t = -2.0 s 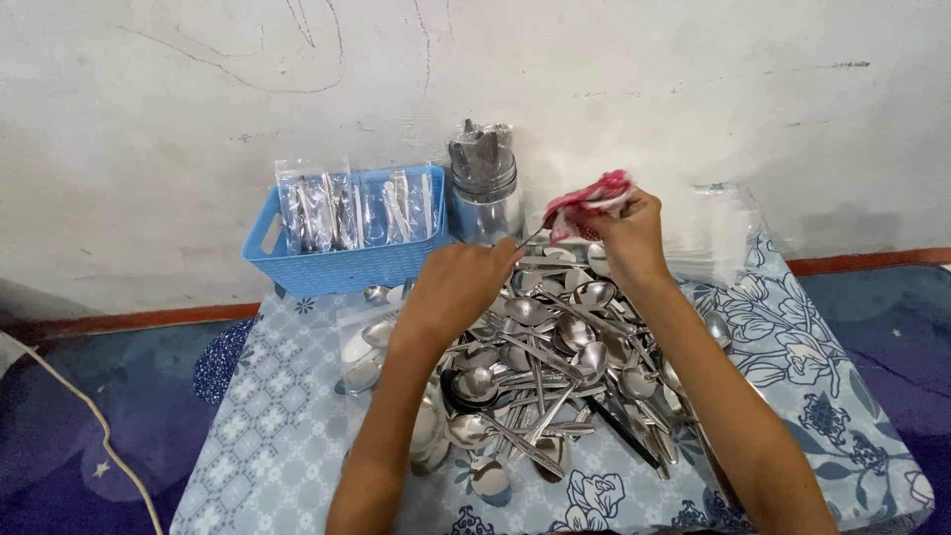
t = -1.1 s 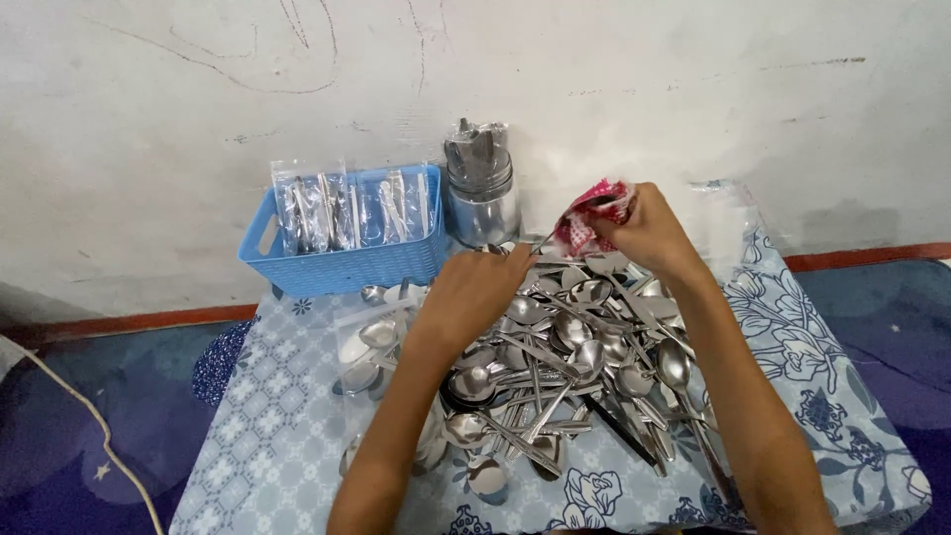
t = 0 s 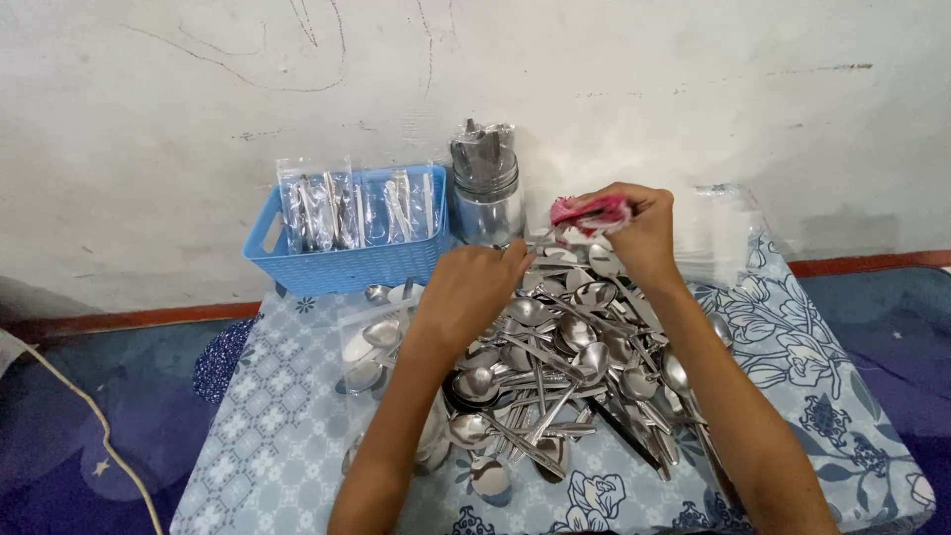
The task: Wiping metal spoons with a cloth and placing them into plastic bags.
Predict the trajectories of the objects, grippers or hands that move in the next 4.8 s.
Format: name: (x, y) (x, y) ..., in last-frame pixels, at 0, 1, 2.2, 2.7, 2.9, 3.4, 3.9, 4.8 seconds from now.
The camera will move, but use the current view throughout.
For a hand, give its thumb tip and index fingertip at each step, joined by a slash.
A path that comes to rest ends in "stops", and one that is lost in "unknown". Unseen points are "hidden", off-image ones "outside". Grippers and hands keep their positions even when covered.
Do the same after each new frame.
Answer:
red and white checkered cloth: (588, 214) (587, 220) (585, 212) (575, 214) (570, 217) (566, 222) (523, 228) (525, 242)
metal spoon: (539, 242) (539, 250) (536, 243) (535, 227) (532, 232) (531, 246) (470, 236) (502, 235)
left hand: (515, 261)/(506, 267) (499, 268)/(507, 273) (521, 264)/(505, 270) (454, 191)/(531, 233) (490, 239)/(521, 225) (558, 277)/(537, 210) (523, 233)/(508, 214) (517, 244)/(511, 243)
right hand: (573, 214)/(574, 207) (570, 227)/(574, 215) (576, 214)/(584, 202) (584, 208)/(581, 205) (578, 211)/(570, 209) (574, 210)/(564, 213) (554, 203)/(541, 201) (558, 253)/(546, 241)

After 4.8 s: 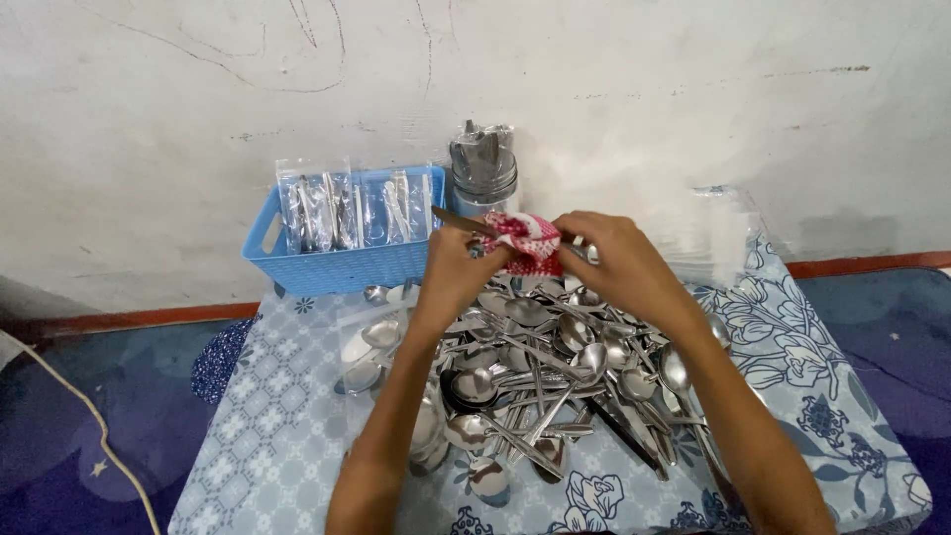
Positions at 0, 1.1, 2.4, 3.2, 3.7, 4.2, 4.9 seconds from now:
red and white checkered cloth: (525, 242) (515, 307) (542, 311) (539, 303) (546, 346) (532, 360) (573, 302)
metal spoon: (502, 235) (540, 286) (538, 286) (565, 300) (531, 309) (528, 322) (464, 304)
left hand: (517, 244)/(511, 243) (512, 303)/(502, 291) (521, 314)/(527, 288) (552, 330)/(532, 314) (533, 318)/(533, 295) (532, 318)/(540, 321) (431, 277)/(457, 288)
right hand: (557, 253)/(546, 241) (550, 295)/(565, 256) (545, 306)/(543, 284) (551, 314)/(552, 270) (555, 315)/(551, 298) (536, 324)/(551, 316) (597, 259)/(593, 240)

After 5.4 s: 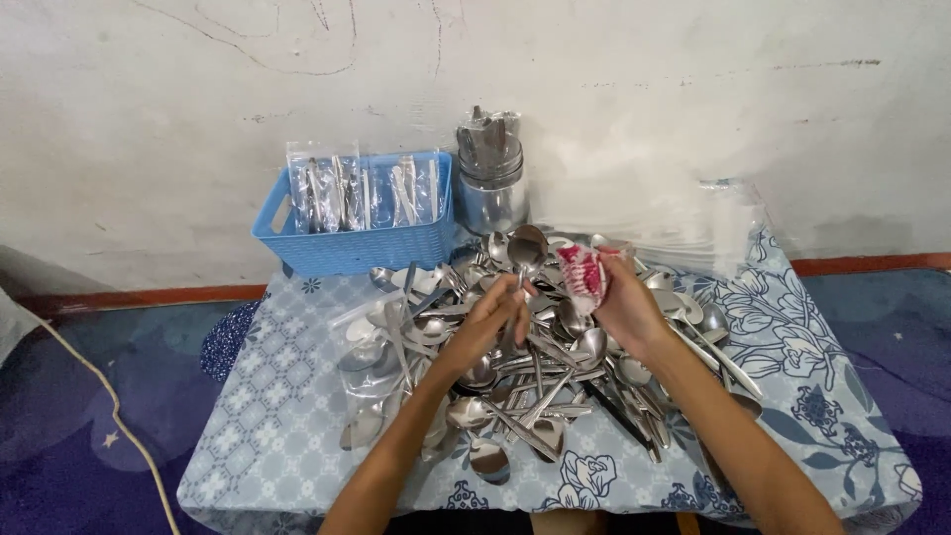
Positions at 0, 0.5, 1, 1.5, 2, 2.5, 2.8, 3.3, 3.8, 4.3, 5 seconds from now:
red and white checkered cloth: (582, 276) (559, 280) (596, 248) (556, 275) (612, 247) (567, 279) (559, 285) (613, 260) (580, 270) (578, 266) (593, 260)
metal spoon: (519, 290) (523, 292) (522, 294) (527, 297) (531, 303) (535, 300) (534, 299) (510, 279) (510, 280) (514, 287) (523, 293)
left hand: (519, 291)/(535, 291) (522, 299)/(535, 299) (524, 300)/(529, 304) (524, 302)/(531, 313) (529, 311)/(530, 315) (534, 309)/(533, 308) (532, 308)/(530, 313) (510, 286)/(504, 292) (508, 289)/(501, 293) (514, 294)/(509, 298) (520, 303)/(514, 299)
right hand: (606, 252)/(595, 246) (582, 261)/(563, 240) (588, 254)/(606, 241) (559, 294)/(548, 281) (612, 243)/(617, 232) (576, 270)/(572, 278) (565, 285)/(562, 290) (639, 233)/(621, 238) (583, 277)/(583, 261) (576, 280)/(586, 253) (599, 256)/(613, 253)

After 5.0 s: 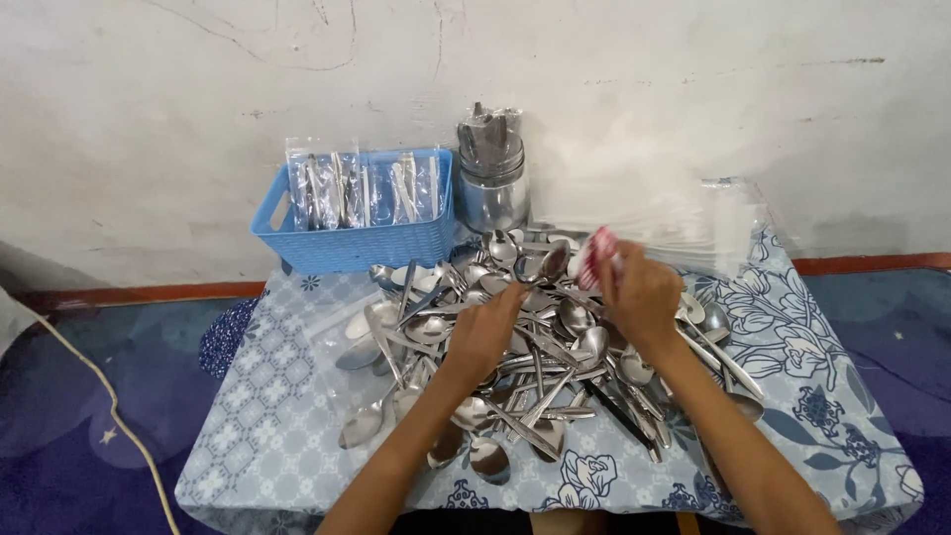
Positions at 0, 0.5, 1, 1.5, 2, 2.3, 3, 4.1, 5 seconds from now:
red and white checkered cloth: (596, 257) (599, 256) (548, 280) (578, 256) (599, 244) (550, 285) (566, 267) (552, 309) (541, 313)
metal spoon: (526, 290) (529, 288) (528, 290) (531, 295) (533, 287) (529, 287) (529, 293) (549, 300) (555, 292)
left hand: (523, 299)/(517, 296) (520, 295)/(518, 299) (526, 295)/(526, 310) (524, 300)/(526, 311) (530, 300)/(528, 308) (529, 298)/(529, 312) (526, 299)/(530, 310) (549, 317)/(547, 330) (531, 298)/(539, 305)
right hand: (602, 253)/(616, 250) (602, 250)/(618, 243) (563, 292)/(556, 283) (593, 255)/(590, 247) (613, 246)/(608, 234) (568, 285)/(561, 277) (578, 276)/(569, 267) (570, 277)/(557, 266) (581, 263)/(571, 263)

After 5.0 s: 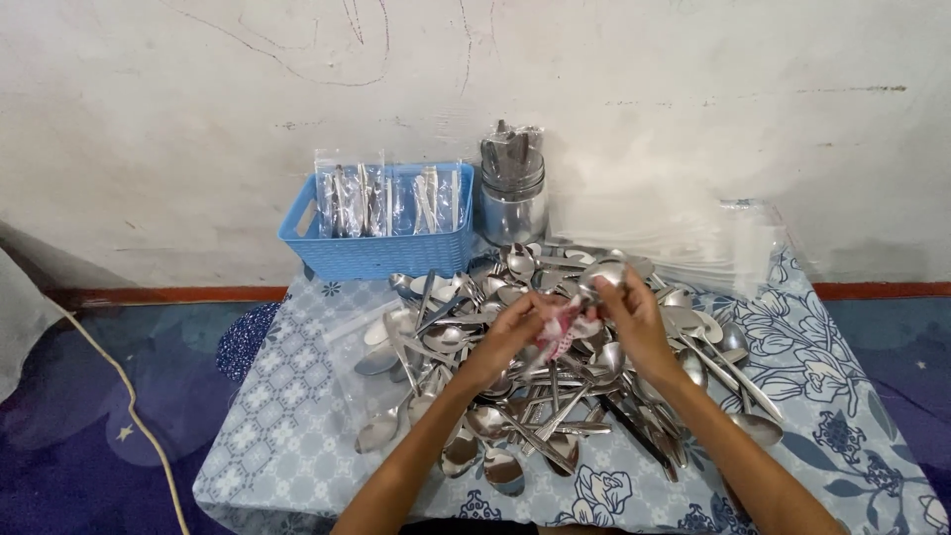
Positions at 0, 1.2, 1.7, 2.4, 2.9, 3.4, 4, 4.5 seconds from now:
red and white checkered cloth: (557, 327) (550, 335) (525, 306) (532, 294) (525, 301) (552, 309) (532, 315) (530, 321)
metal spoon: (572, 306) (572, 301) (683, 268) (572, 302) (580, 295) (574, 302) (566, 313) (576, 314)
left hand: (548, 312)/(556, 319) (551, 323)/(549, 318) (520, 288)/(525, 272) (510, 296)/(525, 288) (519, 291)/(540, 295) (549, 314)/(563, 290) (534, 327)/(537, 304) (542, 315)/(552, 315)
right hand: (600, 278)/(589, 278) (582, 294)/(569, 299) (689, 255)/(665, 268) (574, 302)/(583, 308) (591, 287)/(595, 289) (580, 300)/(581, 304) (568, 309)/(576, 313) (570, 303)/(581, 307)

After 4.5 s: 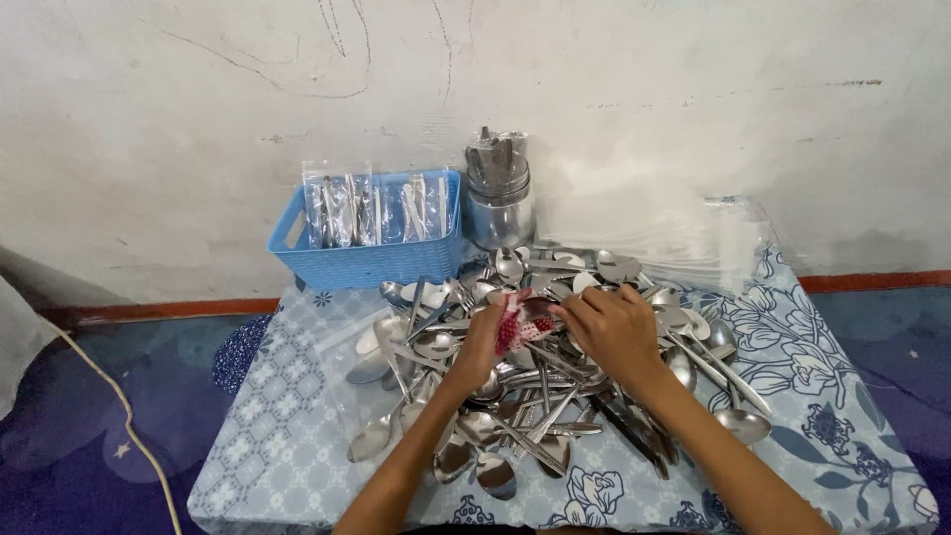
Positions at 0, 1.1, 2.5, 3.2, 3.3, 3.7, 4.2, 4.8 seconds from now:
red and white checkered cloth: (519, 322) (496, 309) (527, 334) (486, 303) (483, 304) (510, 316) (510, 317) (491, 310)
metal spoon: (563, 314) (547, 316) (554, 315) (548, 312) (546, 314) (543, 322) (559, 312) (549, 305)
left hand: (530, 316)/(541, 315) (523, 302)/(506, 299) (529, 321)/(541, 309) (500, 291)/(493, 288) (498, 296)/(486, 293) (534, 315)/(515, 317) (513, 312)/(516, 299) (508, 296)/(506, 291)
right hand: (557, 303)/(568, 307) (554, 325)/(563, 341) (565, 328)/(563, 323) (552, 313)/(557, 341) (550, 318)/(556, 350) (545, 328)/(557, 359) (565, 314)/(578, 333) (559, 312)/(568, 332)

